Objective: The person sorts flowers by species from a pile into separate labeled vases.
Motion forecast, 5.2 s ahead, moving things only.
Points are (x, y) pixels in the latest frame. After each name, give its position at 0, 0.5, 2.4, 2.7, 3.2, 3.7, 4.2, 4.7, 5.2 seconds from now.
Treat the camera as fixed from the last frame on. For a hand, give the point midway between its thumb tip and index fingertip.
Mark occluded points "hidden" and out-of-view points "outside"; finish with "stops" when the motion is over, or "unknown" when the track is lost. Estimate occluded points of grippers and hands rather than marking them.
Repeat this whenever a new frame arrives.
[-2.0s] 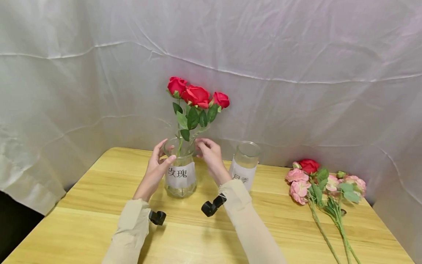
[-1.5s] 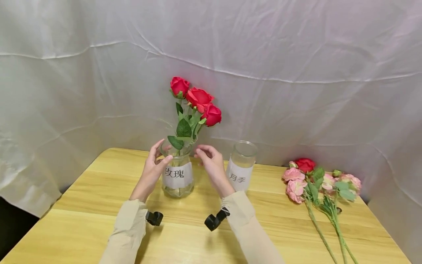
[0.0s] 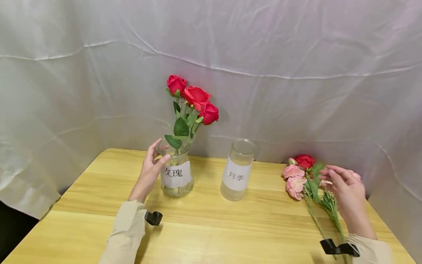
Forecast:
red rose with large bloom: (318, 183) (318, 183) (331, 173) (332, 168) (315, 166) (313, 163) (308, 153) (289, 142) (273, 134)
right hand: (326, 169) (324, 188) (330, 183) (329, 178) (309, 171) (307, 167) (300, 161) (279, 152) (263, 142)

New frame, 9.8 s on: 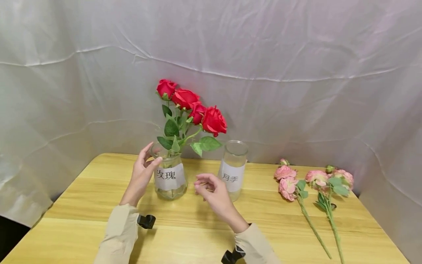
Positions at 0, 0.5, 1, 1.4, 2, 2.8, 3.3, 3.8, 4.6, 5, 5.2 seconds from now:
wide glass vase labeled 玫瑰: (169, 173) (161, 172) stops
pink flower sprig: (299, 197) (299, 197) (299, 197) (299, 197) (299, 197) (299, 197) (299, 197) (299, 197) (319, 207) (320, 204) (320, 202)
left hand: (157, 150) (148, 149) (148, 150) (146, 148) (222, 159) (244, 167) (245, 171) stops
right hand: (197, 182) (249, 177) (316, 176) (327, 177) (331, 179) (328, 183) (329, 186) (326, 195) (318, 214) (319, 211) (318, 208)

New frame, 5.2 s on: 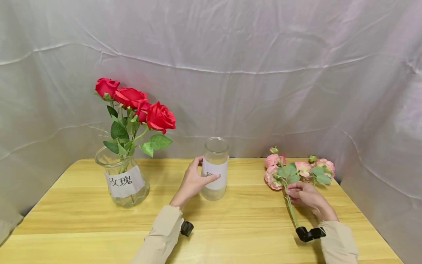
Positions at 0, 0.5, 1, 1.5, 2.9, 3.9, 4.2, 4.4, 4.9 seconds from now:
pink flower sprig: (284, 186) (278, 179) (276, 170) (273, 161) (276, 127) (251, 123) (238, 125) (232, 125) (221, 132)
right hand: (287, 190) (281, 185) (278, 176) (274, 172) (270, 130) (246, 127) (235, 130) (230, 132) (223, 138)

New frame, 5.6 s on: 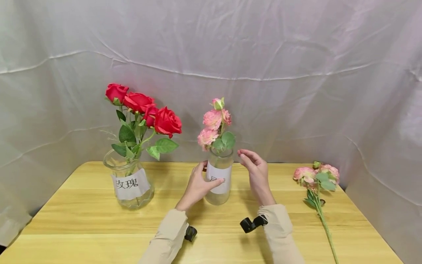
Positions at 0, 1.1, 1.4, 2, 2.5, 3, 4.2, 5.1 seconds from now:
right hand: (242, 152) (321, 174) (335, 180) (330, 188) (325, 196) (320, 207) (317, 217) (321, 205)

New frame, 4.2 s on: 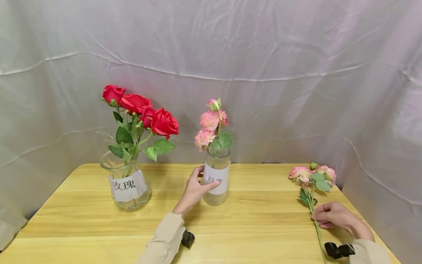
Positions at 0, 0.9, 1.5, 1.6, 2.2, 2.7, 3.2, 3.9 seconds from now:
pink flower sprig: (312, 197) (317, 192) (315, 187) (316, 184) (323, 166) (326, 164) (322, 166) (317, 141)
right hand: (314, 217) (317, 205) (312, 197) (313, 194) (311, 182) (303, 175) (295, 173) (292, 142)

